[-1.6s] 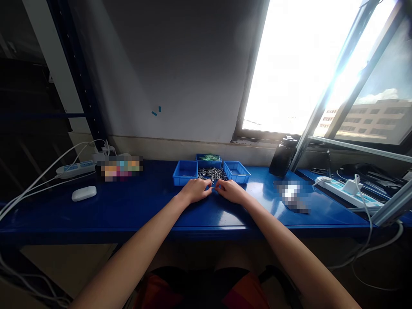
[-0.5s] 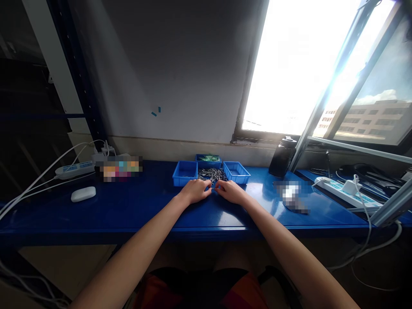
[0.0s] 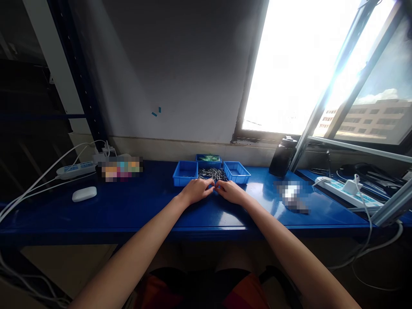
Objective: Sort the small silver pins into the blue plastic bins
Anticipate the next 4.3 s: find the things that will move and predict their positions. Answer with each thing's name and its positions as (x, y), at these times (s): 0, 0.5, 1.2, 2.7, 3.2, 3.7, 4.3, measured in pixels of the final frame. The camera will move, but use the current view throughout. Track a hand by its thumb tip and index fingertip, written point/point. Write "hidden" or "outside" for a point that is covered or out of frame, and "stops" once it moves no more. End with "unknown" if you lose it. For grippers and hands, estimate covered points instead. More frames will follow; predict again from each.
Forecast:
small silver pin: (214, 185) (215, 185) (213, 185) (197, 174) hidden hidden hidden
left hand: (214, 189)/(214, 187) (214, 190)/(218, 186) (214, 192)/(213, 191) (197, 173)/(197, 172) (206, 188)/(204, 188) (207, 188)/(204, 189) (212, 190)/(210, 186)

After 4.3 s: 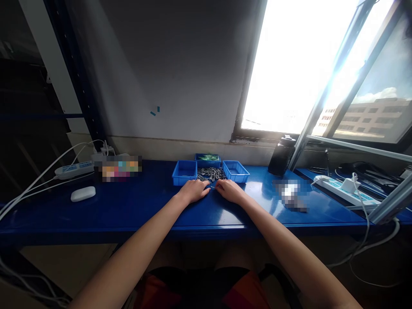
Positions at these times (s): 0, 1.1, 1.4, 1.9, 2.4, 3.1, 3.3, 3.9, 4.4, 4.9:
left hand: (211, 190)/(209, 185) (213, 186)/(210, 186) (214, 187)/(214, 186) (214, 187)/(215, 183) (215, 188)/(215, 186) (212, 189)/(212, 188) (212, 187)/(211, 187) (212, 184)/(211, 182) (214, 191)/(218, 184) (211, 185)/(210, 182)

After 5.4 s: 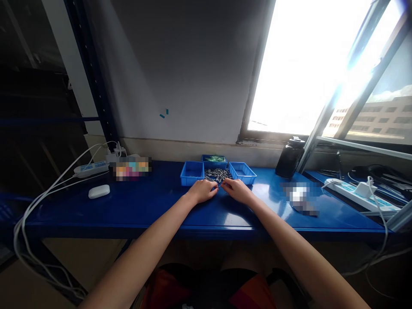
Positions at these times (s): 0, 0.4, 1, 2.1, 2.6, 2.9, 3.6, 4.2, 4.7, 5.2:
left hand: (219, 189)/(216, 190) (219, 190)/(216, 191) (220, 187)/(217, 186) (220, 187)/(223, 183) (220, 189)/(224, 183) (218, 186)/(218, 184) (221, 186)/(220, 184) (220, 187)/(223, 179) (222, 188)/(225, 181) (223, 189)/(225, 186)

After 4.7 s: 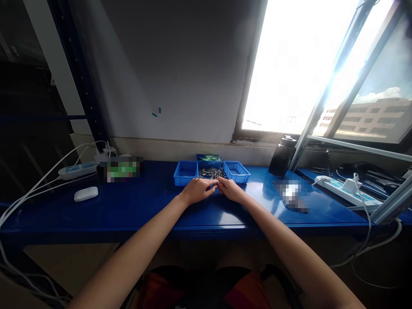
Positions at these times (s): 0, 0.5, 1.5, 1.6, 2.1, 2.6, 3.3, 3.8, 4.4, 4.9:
left hand: (216, 188)/(220, 181) (217, 188)/(219, 185) (216, 187)/(217, 184) (216, 187)/(217, 184) (216, 187)/(217, 184) (213, 184)/(212, 181) (213, 188)/(212, 187) (216, 189)/(219, 184) (213, 187)/(212, 186) (196, 170)/(193, 171)

